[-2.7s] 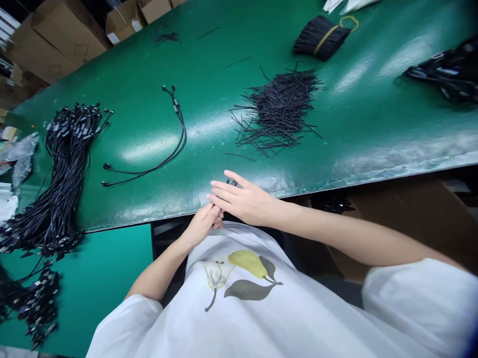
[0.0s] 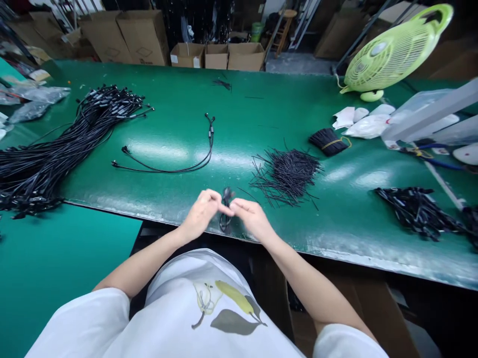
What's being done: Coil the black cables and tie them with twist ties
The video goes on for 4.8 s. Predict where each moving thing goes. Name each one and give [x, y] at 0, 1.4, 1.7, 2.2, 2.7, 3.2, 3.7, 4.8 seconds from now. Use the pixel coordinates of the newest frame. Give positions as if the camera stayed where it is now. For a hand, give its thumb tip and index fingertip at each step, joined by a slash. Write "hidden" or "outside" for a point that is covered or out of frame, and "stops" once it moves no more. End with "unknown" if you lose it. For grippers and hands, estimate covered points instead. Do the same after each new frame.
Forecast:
black cable: [226, 209] [248, 204] [254, 204] [466, 196] [386, 192] hidden hidden hidden
black cable: [183, 169] [183, 169] [183, 169] [183, 169] [185, 168] [195, 150] [199, 123] [217, 201]
left hand: [221, 202]/[230, 213] [251, 210]/[250, 212] [258, 213]/[255, 218] [177, 176]/[174, 162] [169, 170]/[172, 169] [158, 179]/[163, 178] [112, 177]/[121, 180] [208, 209]/[213, 214]
right hand: [229, 202]/[232, 214] [243, 205]/[239, 196] [254, 204]/[241, 203] [445, 197]/[442, 198] [360, 182]/[345, 169] [225, 123]/[219, 130] [267, 124]/[270, 123] [233, 191]/[242, 189]

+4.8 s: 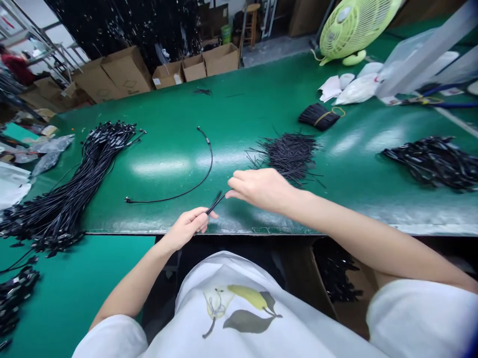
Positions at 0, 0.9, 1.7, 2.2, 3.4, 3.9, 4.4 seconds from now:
black cable: [214, 204] [176, 186] [209, 200] [222, 217] [237, 212] [243, 211] [247, 237]
left hand: [206, 214]/[214, 217] [145, 190]/[147, 180] [203, 201]/[214, 213] [221, 223]/[223, 240] [237, 214]/[238, 226] [238, 214]/[238, 223] [247, 237]/[240, 243]
right hand: [227, 191]/[236, 187] [254, 185]/[260, 189] [222, 190]/[223, 200] [226, 191]/[218, 197] [242, 176]/[225, 188] [246, 196]/[236, 191] [249, 235]/[253, 236]

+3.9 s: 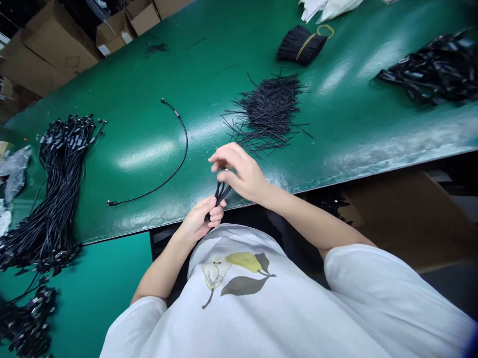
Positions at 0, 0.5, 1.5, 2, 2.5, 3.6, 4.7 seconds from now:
black cable: [220, 194] [233, 216] [217, 183] [228, 184] [231, 187] [215, 183] [212, 197]
black twist tie: hidden hidden [307, 119] [222, 187] hidden [214, 189] [211, 196]
left hand: [217, 196]/[221, 205] [234, 215]/[229, 222] [224, 191]/[225, 198] [227, 191]/[232, 181] [223, 204]/[225, 208] [218, 197]/[223, 182] [213, 197]/[219, 189]
right hand: [216, 178]/[208, 173] [236, 212]/[241, 212] [315, 122]/[309, 122] [237, 182]/[235, 186] [222, 206]/[224, 207] [215, 193]/[219, 195] [215, 194]/[218, 200]

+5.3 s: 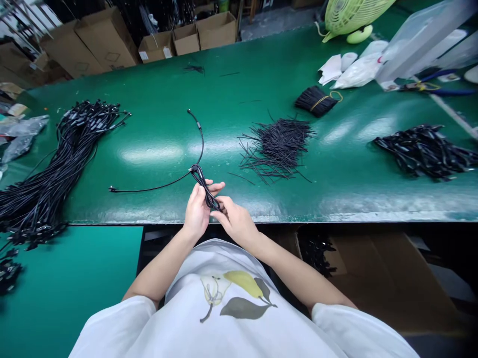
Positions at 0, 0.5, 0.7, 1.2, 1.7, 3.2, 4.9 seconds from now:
black cable: [205, 189] [206, 183] [207, 182] [215, 181] [215, 178] [213, 173] [281, 175]
black twist tie: [205, 189] [206, 183] [207, 182] [215, 181] [214, 178] hidden hidden
left hand: [202, 184]/[209, 182] [208, 183]/[213, 182] [207, 179]/[212, 179] [210, 176]/[217, 175] [200, 155]/[212, 159] [210, 150]/[209, 154] [262, 182]/[258, 174]
right hand: [212, 210]/[213, 200] [217, 199]/[220, 195] [221, 191]/[220, 192] [222, 196]/[223, 192] [225, 203]/[224, 194] [217, 196]/[224, 167] [284, 179]/[288, 179]

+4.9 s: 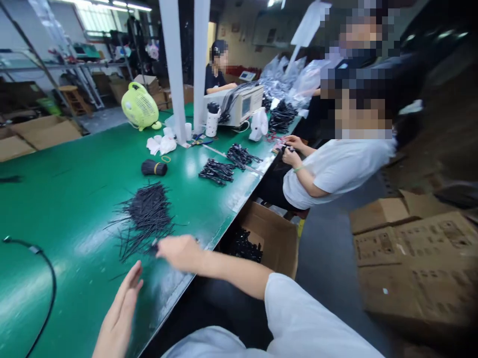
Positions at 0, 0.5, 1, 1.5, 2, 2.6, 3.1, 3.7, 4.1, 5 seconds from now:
left hand: [130, 284]/[134, 265] outside outside unknown

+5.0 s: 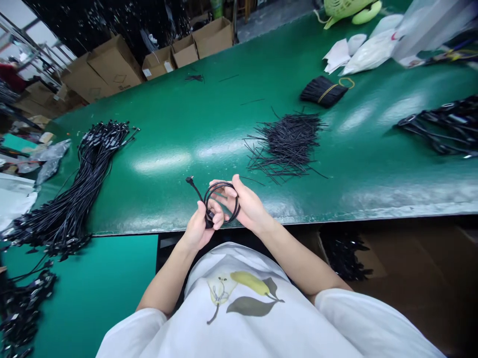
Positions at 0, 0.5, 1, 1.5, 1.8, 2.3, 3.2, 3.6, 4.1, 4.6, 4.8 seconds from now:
black cable: [220, 202] [229, 212] [234, 219] [232, 219] [240, 225] [249, 210] [244, 191] [238, 192] [231, 194] [223, 195] [219, 184]
left hand: [203, 198]/[217, 211] [226, 216]/[233, 217] [231, 220]/[238, 230] [231, 214]/[234, 224] [237, 224]/[238, 229] [244, 210]/[241, 221] [240, 200]/[245, 195] [224, 209]/[235, 204] [227, 210]/[236, 204] [208, 192]/[222, 192] [211, 192]/[231, 206]
right hand: [233, 174]/[215, 184] [237, 181]/[230, 192] [243, 169]/[231, 186] [235, 219]/[239, 216] [242, 229]/[245, 224] [263, 199]/[266, 197] [243, 204]/[239, 206] [228, 214]/[224, 212] [231, 209]/[235, 212] [219, 194]/[222, 199] [224, 193]/[227, 197]

